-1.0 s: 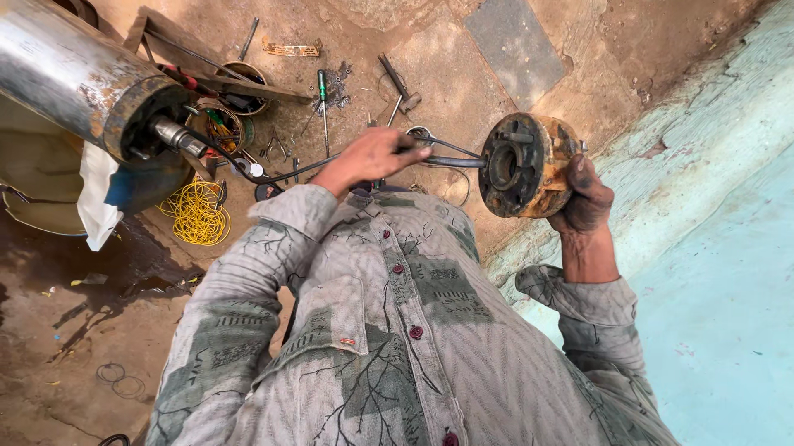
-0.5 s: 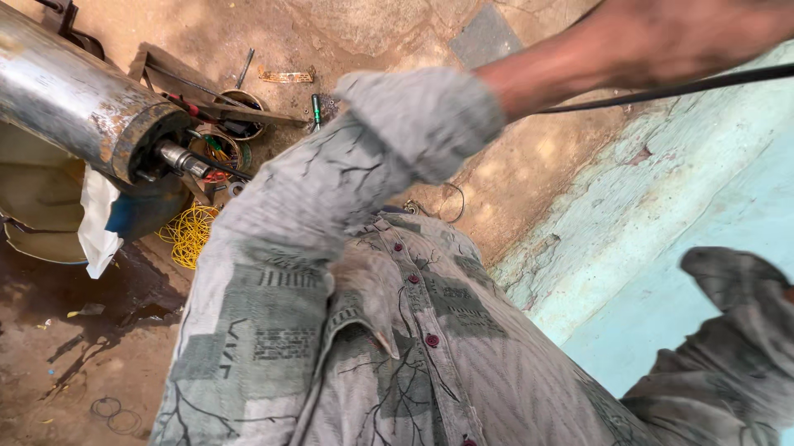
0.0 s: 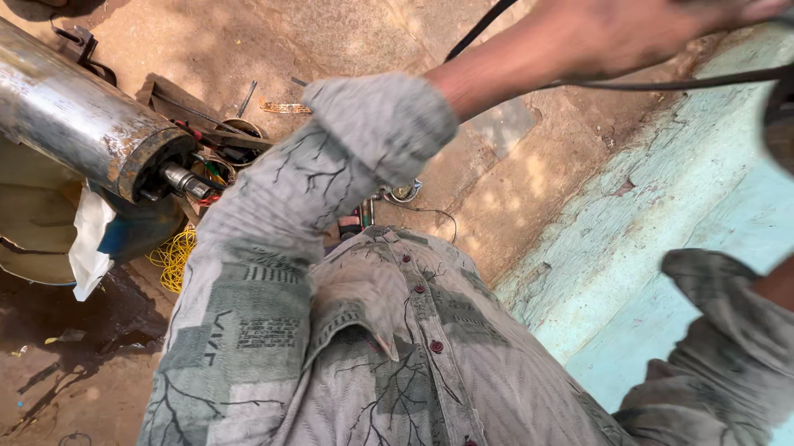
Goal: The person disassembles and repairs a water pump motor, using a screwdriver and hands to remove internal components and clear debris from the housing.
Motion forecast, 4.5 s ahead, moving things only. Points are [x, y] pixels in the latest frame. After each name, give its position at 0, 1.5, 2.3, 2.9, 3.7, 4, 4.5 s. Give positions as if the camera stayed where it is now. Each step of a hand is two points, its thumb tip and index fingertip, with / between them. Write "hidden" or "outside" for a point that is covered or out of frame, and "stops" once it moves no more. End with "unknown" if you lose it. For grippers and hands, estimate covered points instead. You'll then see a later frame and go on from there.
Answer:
rusty round motor end housing: [780, 121] [482, 157] [489, 173] [460, 172] [404, 162] [383, 170] [318, 177]
long black power cable: [658, 84] [385, 159] [440, 175] [424, 185] [372, 169] [364, 162] [320, 167]
left hand: [667, 29]/[609, 42] [429, 174]/[418, 171] [429, 188]/[424, 184] [417, 204]/[411, 183] [307, 192]/[301, 183] [316, 195]/[311, 167] [301, 212]/[294, 188]
right hand: [728, 175]/[720, 103] [511, 141]/[490, 134] [510, 157]/[491, 152] [483, 154]/[470, 151] [412, 134]/[401, 146] [391, 139]/[381, 145] [318, 140]/[308, 146]

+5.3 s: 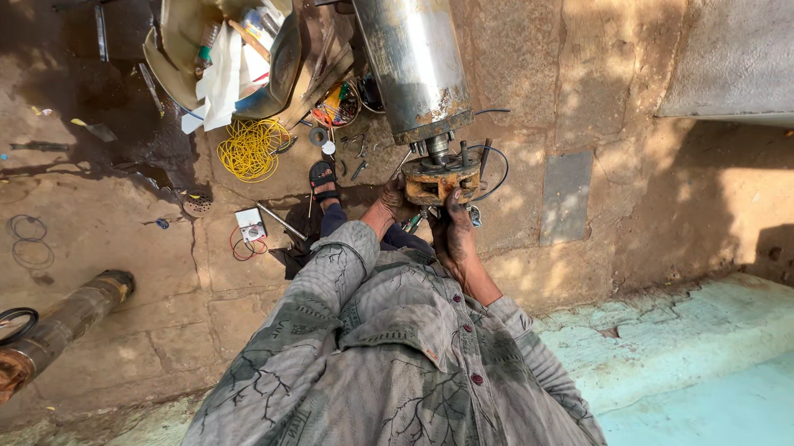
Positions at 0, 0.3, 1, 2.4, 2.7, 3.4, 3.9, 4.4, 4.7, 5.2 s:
rusty round motor end housing: [442, 181] [446, 184] [434, 179] [445, 181] [442, 186] [448, 189] [447, 183] [435, 170] [432, 160] [476, 148]
left hand: [402, 175]/[436, 171] [404, 175]/[430, 169] [386, 180]/[416, 164] [416, 184]/[420, 176] [415, 188]/[413, 180] [418, 189]/[417, 173] [414, 183]/[416, 173] [396, 170]/[399, 161] [402, 160]/[384, 150] [476, 175]/[478, 105]
right hand: [459, 196]/[443, 185] [483, 205]/[475, 209] [467, 171]/[453, 166] [479, 165]/[463, 164] [476, 165]/[470, 166] [477, 170]/[461, 152] [479, 160]/[464, 154] [486, 133]/[470, 117] [508, 105]/[491, 99] [506, 108]/[493, 98]

